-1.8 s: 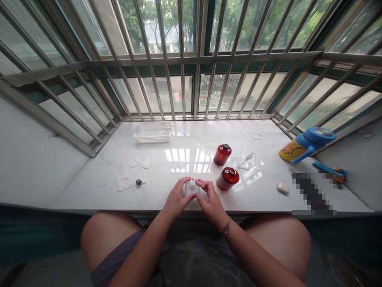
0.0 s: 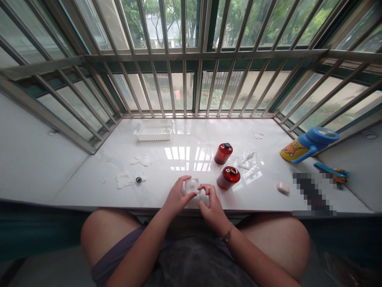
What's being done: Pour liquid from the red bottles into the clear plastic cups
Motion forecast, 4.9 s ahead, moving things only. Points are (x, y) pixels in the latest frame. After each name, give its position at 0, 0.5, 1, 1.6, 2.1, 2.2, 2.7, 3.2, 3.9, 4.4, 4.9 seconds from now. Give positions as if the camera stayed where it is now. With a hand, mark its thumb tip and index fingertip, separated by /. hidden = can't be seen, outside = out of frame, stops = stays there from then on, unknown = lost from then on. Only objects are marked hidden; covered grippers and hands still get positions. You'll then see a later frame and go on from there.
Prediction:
clear square plastic pump bottle: (192, 188) (192, 188) (194, 187) (198, 181) stops
small black bottle cap: (138, 180) (138, 180) (138, 180) (138, 180) (139, 179) (142, 178) (220, 196) (236, 170) stops
left hand: (195, 193)/(191, 178) (195, 193)/(193, 179) (197, 190)/(196, 179) (186, 184)/(176, 165) (144, 178)/(142, 177) (150, 177)/(147, 174) (218, 194)/(214, 184) (241, 196)/(235, 163) (238, 185)/(236, 162) stops
right hand: (202, 203)/(204, 195) (202, 207)/(200, 194) (202, 206)/(200, 194) (206, 202)/(207, 195) (217, 212)/(216, 206) (215, 211)/(214, 203) (217, 196)/(214, 188) (234, 171)/(234, 168) (242, 177)/(249, 167) (239, 181)/(248, 170) (237, 181)/(248, 171)

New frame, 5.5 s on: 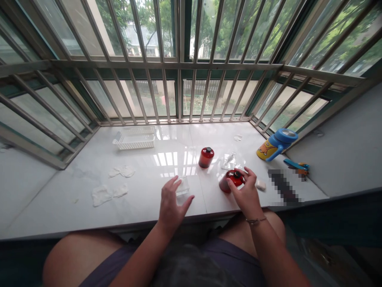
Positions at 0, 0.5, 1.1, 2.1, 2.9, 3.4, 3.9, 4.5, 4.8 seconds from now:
clear square plastic pump bottle: (181, 190) (198, 181) (202, 160) stops
clear square plastic pump bottle: (228, 162) (228, 162) (229, 162) (178, 180) stops
red bottle: (231, 181) (244, 177) (229, 160) stops
red bottle: (206, 157) (206, 157) (208, 155) (141, 181) (141, 181) (141, 181) (141, 181) (142, 182) (148, 187)
small black bottle cap: (237, 175) (252, 170) hidden (234, 153) stops
small black bottle cap: (208, 150) (208, 150) (209, 149) (135, 175) (135, 175) (135, 175) (135, 175) (135, 177) (142, 180)
left hand: (191, 196)/(183, 181) (200, 188)/(193, 176) (215, 162)/(207, 147) (138, 186)/(129, 181) (174, 244)/(176, 245) (147, 257)/(151, 258) (102, 223)/(107, 221) (137, 175)/(134, 166) (142, 181)/(146, 174)
right hand: (229, 180)/(245, 167) (242, 170)/(255, 157) (231, 154)/(234, 155) (201, 181)/(201, 174) (222, 189)/(226, 178) (229, 183)/(233, 169) (216, 188)/(219, 178) (203, 196)/(206, 189) (203, 196)/(206, 190)

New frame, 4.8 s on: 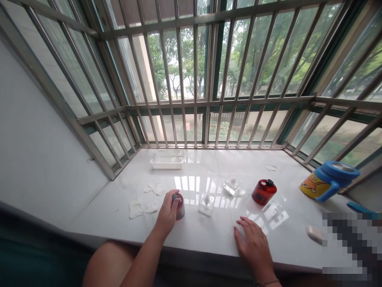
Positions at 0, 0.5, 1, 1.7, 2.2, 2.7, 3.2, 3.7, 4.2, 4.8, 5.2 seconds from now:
clear square plastic pump bottle: (206, 206) (206, 206) (206, 206) (206, 206) (206, 206) (206, 206) (206, 206) (206, 206) (206, 206) (208, 214) (219, 231)
red bottle: (178, 206) (183, 210) (183, 209) (187, 208) stops
small black bottle cap: (175, 198) (181, 201) (181, 201) (186, 199) (186, 198) (186, 198) (187, 198) (175, 200) (166, 201) stops
white pump top with tube: (207, 199) (207, 199) (207, 199) (207, 199) (207, 199) (207, 199) (207, 199) (207, 199) (207, 199) (207, 207) (214, 222)
left hand: (176, 198)/(178, 192) (185, 201)/(180, 196) (186, 202)/(181, 199) (188, 202)/(185, 198) (188, 201)/(184, 197) (189, 200)/(187, 193) (192, 198)/(187, 196) (154, 201)/(161, 194) (161, 206)/(165, 201) (200, 233)/(205, 224) (212, 229)/(217, 216)
right hand: (235, 230)/(237, 223) (236, 229)/(237, 224) (237, 230)/(237, 224) (237, 231)/(237, 226) (237, 231)/(237, 227) (237, 230)/(237, 227) (237, 230)/(237, 227) (237, 230)/(237, 227) (234, 228)/(234, 223) (204, 218)/(208, 202) (214, 236)/(217, 215)

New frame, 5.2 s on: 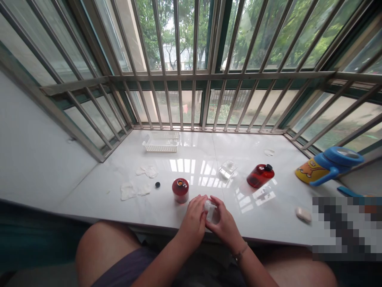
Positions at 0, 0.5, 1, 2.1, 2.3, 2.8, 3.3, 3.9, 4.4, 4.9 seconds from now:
clear square plastic pump bottle: (211, 212) (211, 213) (211, 213) (210, 214) (210, 214) (206, 213) (205, 212) (206, 211) (206, 206) (208, 204)
white pump top with tube: (207, 206) (203, 207) (201, 210) (199, 199) (199, 199) (163, 189) (142, 191) (141, 191) (134, 190) (134, 190)
left hand: (204, 212)/(210, 199) (209, 212)/(205, 203) (209, 217)/(205, 204) (202, 204)/(201, 197) (203, 205)/(202, 198) (160, 192)/(165, 182) (137, 192)/(142, 184) (141, 188)/(142, 182) (165, 192)/(161, 183) (189, 204)/(182, 186)
right hand: (206, 217)/(210, 198) (206, 218)/(210, 200) (205, 219)/(210, 200) (202, 219)/(209, 200) (202, 219)/(210, 200) (203, 219)/(209, 201) (203, 219)/(208, 202) (204, 216)/(210, 199) (206, 210)/(213, 196) (215, 213)/(221, 197)

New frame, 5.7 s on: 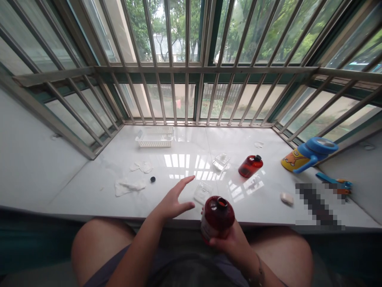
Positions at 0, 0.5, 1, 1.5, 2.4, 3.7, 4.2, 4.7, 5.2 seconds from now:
clear square plastic pump bottle: (202, 194) (201, 193) (193, 205) (193, 206) (195, 209) stops
red bottle: (217, 218) (233, 203) (220, 205) (221, 202) (222, 199) stops
left hand: (197, 206)/(195, 178) (204, 206)/(202, 184) (201, 221)/(196, 191) (202, 221)/(196, 192) (204, 224)/(198, 193) stops
right hand: (212, 244)/(209, 204) (223, 210)/(234, 194) (220, 211)/(223, 192) (226, 205)/(222, 188) (230, 202)/(220, 185) (230, 199)/(220, 185) stops

